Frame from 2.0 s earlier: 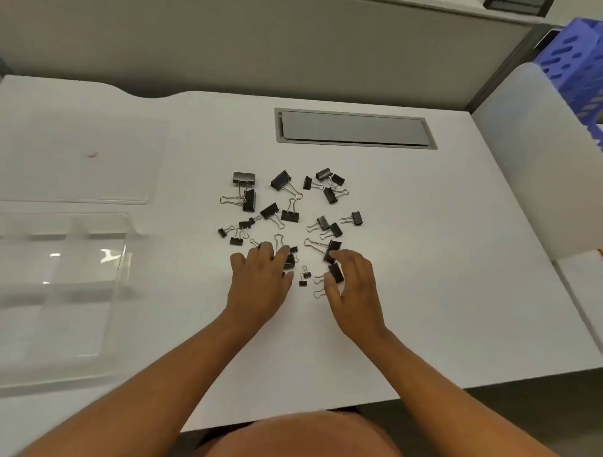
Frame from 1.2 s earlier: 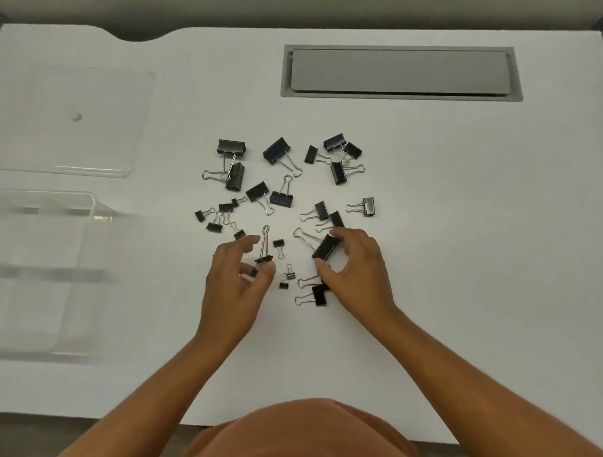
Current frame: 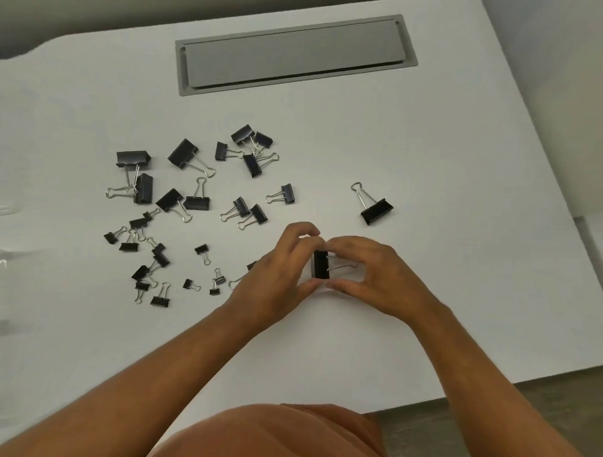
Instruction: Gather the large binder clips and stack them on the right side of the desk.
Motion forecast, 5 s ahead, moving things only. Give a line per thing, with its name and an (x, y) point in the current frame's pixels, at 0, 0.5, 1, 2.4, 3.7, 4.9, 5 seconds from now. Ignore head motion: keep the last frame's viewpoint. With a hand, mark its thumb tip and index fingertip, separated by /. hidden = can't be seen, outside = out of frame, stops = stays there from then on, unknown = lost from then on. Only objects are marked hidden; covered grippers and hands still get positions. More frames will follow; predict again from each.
large black binder clip: (320, 265) (364, 183) (365, 182) stops
large black binder clip: (133, 158) (133, 158) (133, 158) (35, 279) (343, 202) (348, 204) (348, 204)
large black binder clip: (144, 188) (144, 188) (144, 188) (129, 186) (408, 210) stops
large black binder clip: (183, 153) (183, 153) (183, 153) (183, 153) (183, 153) (157, 134) (167, 142)
left hand: (325, 280)/(321, 245) (303, 263)/(291, 235) (199, 211)/(187, 197) (50, 284)/(18, 266) (342, 199)/(330, 191) (168, 135)/(152, 128) (175, 142)/(158, 135)
right hand: (328, 281)/(322, 243) (362, 204)/(372, 174) (361, 196)/(371, 179) (110, 203)/(118, 177) (413, 203)/(412, 204) (296, 269)/(298, 249) (287, 261)/(290, 237)

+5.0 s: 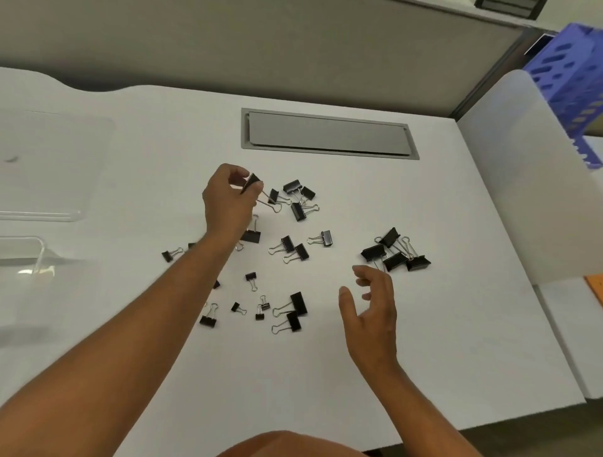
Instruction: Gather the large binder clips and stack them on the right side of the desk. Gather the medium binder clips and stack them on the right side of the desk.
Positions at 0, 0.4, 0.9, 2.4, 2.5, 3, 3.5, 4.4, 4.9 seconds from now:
large black binder clip: (394, 261) (394, 261) (394, 261) (430, 209) stops
large black binder clip: (390, 237) (390, 237) (390, 237) (420, 187) stops
large black binder clip: (373, 253) (373, 253) (373, 253) (409, 202) stops
large black binder clip: (417, 263) (417, 263) (417, 263) (444, 209) stops
large black binder clip: (250, 183) (366, 282) (401, 277) (429, 218) (434, 219) stops
medium black binder clip: (299, 303) (299, 303) (299, 303) (299, 303) (299, 303) (299, 303) (305, 300) (282, 299) (282, 299)
medium black binder clip: (251, 236) (251, 236) (251, 236) (251, 236) (251, 236) (251, 236) (251, 236) (251, 236) (266, 222)
left hand: (259, 184)/(248, 177) (370, 273)/(361, 269) (409, 268)/(403, 270) (443, 215)/(427, 198) (443, 234)/(434, 212) (302, 349)/(291, 330) (297, 333)/(282, 321) (171, 297)/(154, 278) (168, 296)/(149, 277)
right hand: (343, 290)/(353, 269) (363, 289)/(368, 271) (398, 291)/(405, 266) (449, 213)/(457, 186) (453, 222)/(461, 196) (347, 341)/(341, 313) (306, 313)/(304, 291) (252, 245)/(258, 233) (258, 229)/(265, 214)

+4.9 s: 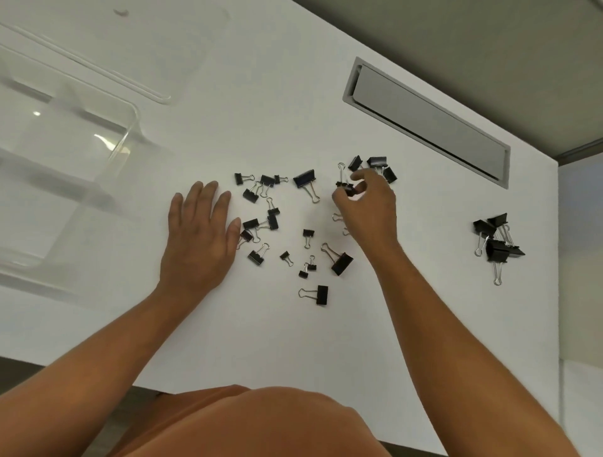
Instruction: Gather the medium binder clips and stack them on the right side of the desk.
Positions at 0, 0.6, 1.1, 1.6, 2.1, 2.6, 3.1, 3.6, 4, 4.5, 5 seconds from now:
medium black binder clip: (341, 264) (341, 264) (341, 264) (341, 264) (386, 280) (421, 293) (452, 311) (452, 310) (452, 310) (448, 310) (469, 315)
medium black binder clip: (346, 188) (348, 260) (338, 264) hidden hidden hidden (475, 311) (486, 315) (486, 315) hidden hidden
medium black binder clip: (304, 178) (304, 178) (304, 182) (348, 259) (349, 256) (434, 288) (429, 267) (429, 267) (429, 267) (421, 278) (423, 283)
medium black binder clip: (374, 189) (374, 189) (374, 189) (374, 189) (374, 189) (374, 189) (376, 193) (386, 190) (420, 280) (422, 289) (433, 293)
left hand: (231, 218)/(218, 192) (234, 219)/(217, 191) (231, 217)/(218, 191) (233, 218)/(219, 192) (237, 222)/(234, 196) (381, 291)/(389, 283) (378, 200)/(378, 175) (398, 199)/(390, 181) (426, 295)/(436, 270) (431, 286)/(435, 261) (408, 298)/(412, 277)
right hand: (339, 190)/(350, 178) (339, 252)/(349, 232) (301, 184)/(298, 178) (340, 264)/(338, 251) (337, 266)/(336, 252) (416, 295)/(419, 281) (452, 310)/(480, 286) (467, 313)/(474, 294) (447, 318)/(468, 292) (427, 302)/(446, 270) (473, 306)/(486, 282)

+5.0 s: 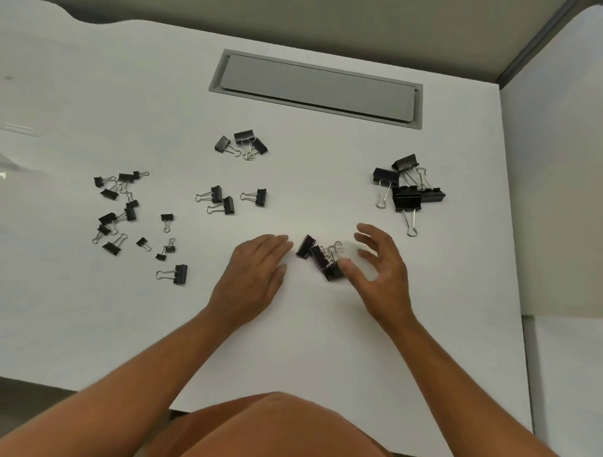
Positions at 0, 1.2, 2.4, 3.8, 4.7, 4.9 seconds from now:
medium black binder clip: (306, 247) (306, 247) (306, 218) (316, 150) stops
medium black binder clip: (244, 137) (271, 136) (316, 206) (342, 146) stops
small black binder clip: (261, 198) (261, 198) (261, 198) (250, 218) (234, 219) (243, 241)
left hand: (280, 264)/(285, 241) (285, 263)/(284, 235) (283, 263)/(282, 235) (197, 216)/(205, 186) (122, 230)/(136, 227) (100, 271)/(111, 267)
right hand: (342, 258)/(358, 230) (268, 143)/(269, 129) (307, 218)/(305, 213) (239, 227)/(239, 205) (215, 217)/(218, 202) (229, 232)/(228, 224)

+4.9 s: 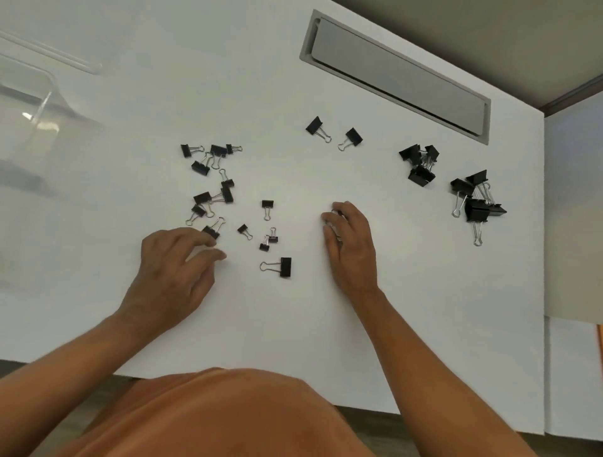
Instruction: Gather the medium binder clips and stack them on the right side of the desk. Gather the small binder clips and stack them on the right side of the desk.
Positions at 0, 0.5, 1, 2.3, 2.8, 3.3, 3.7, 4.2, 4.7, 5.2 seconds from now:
small black binder clip: (285, 268) (277, 269) (298, 272) (322, 269) (322, 269) (322, 269) (322, 269) (322, 269) (309, 283) (333, 226)
small black binder clip: (314, 126) (314, 126) (314, 126) (314, 126) (314, 126) (334, 172) (357, 233) hidden hidden hidden
small black binder clip: (353, 137) (353, 137) (353, 137) (363, 205) (350, 247) (350, 247) (350, 247) hidden hidden hidden
small black binder clip: hidden hidden (326, 245) (328, 247) (328, 247) (328, 247) (328, 247) (328, 247) (333, 264) hidden
left hand: (206, 259)/(214, 254) (202, 267)/(212, 264) (202, 267)/(211, 265) (200, 262)/(209, 261) (203, 262)/(210, 262) (201, 263)/(207, 262) (201, 264)/(205, 262) (217, 293)/(202, 273) (222, 291)/(205, 272) (222, 291)/(204, 272)
right hand: (332, 227)/(328, 218) (279, 278)/(286, 257) (293, 275)/(293, 271) (352, 205)/(352, 200) (342, 183)/(338, 165) (340, 182)/(327, 173) (366, 236)/(354, 219) (321, 305)/(322, 245) (318, 287)/(306, 263) (324, 226)/(318, 215)

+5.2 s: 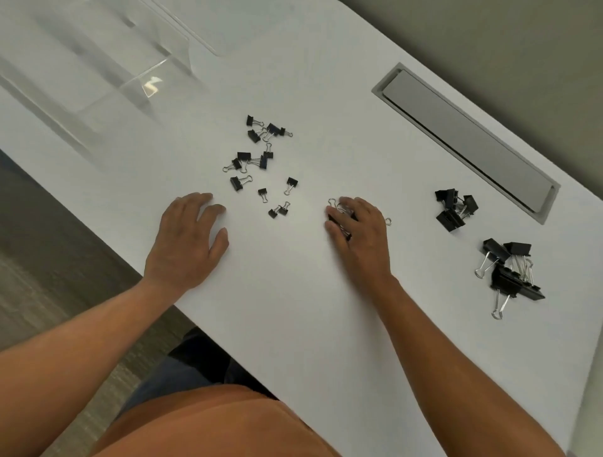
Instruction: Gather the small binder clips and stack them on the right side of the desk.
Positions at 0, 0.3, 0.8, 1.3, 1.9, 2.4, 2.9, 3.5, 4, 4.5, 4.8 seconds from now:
small black binder clip: (341, 226) (369, 168) stops
tiny black binder clip: (292, 182) (292, 182) (292, 182) (292, 182) (292, 182) (292, 181) (297, 174) (304, 166) stops
tiny black binder clip: (272, 214) (272, 214) (272, 214) (265, 221) (273, 225) (279, 229) (279, 229) (279, 229) hidden hidden hidden
tiny black binder clip: (262, 192) (262, 192) (262, 192) (262, 192) (265, 206) (267, 218) (267, 218) (267, 218) hidden hidden hidden
tiny black binder clip: (282, 131) (282, 131) (282, 131) (282, 131) (282, 131) (282, 131) (282, 131) (281, 195) hidden hidden hidden
little black binder clip: (236, 184) (236, 184) (236, 184) (236, 184) (236, 184) (236, 184) (236, 184) (236, 184) (236, 184) (237, 183) (271, 195)
right hand: (333, 220)/(331, 211) (365, 169)/(363, 162) (282, 216)/(288, 205) (256, 220)/(261, 197) (271, 223)/(265, 211) (281, 194)/(281, 180) (300, 156)/(297, 132) (288, 198)/(282, 190) (266, 247)/(254, 230) (241, 206)/(232, 185) (266, 208)/(262, 202)

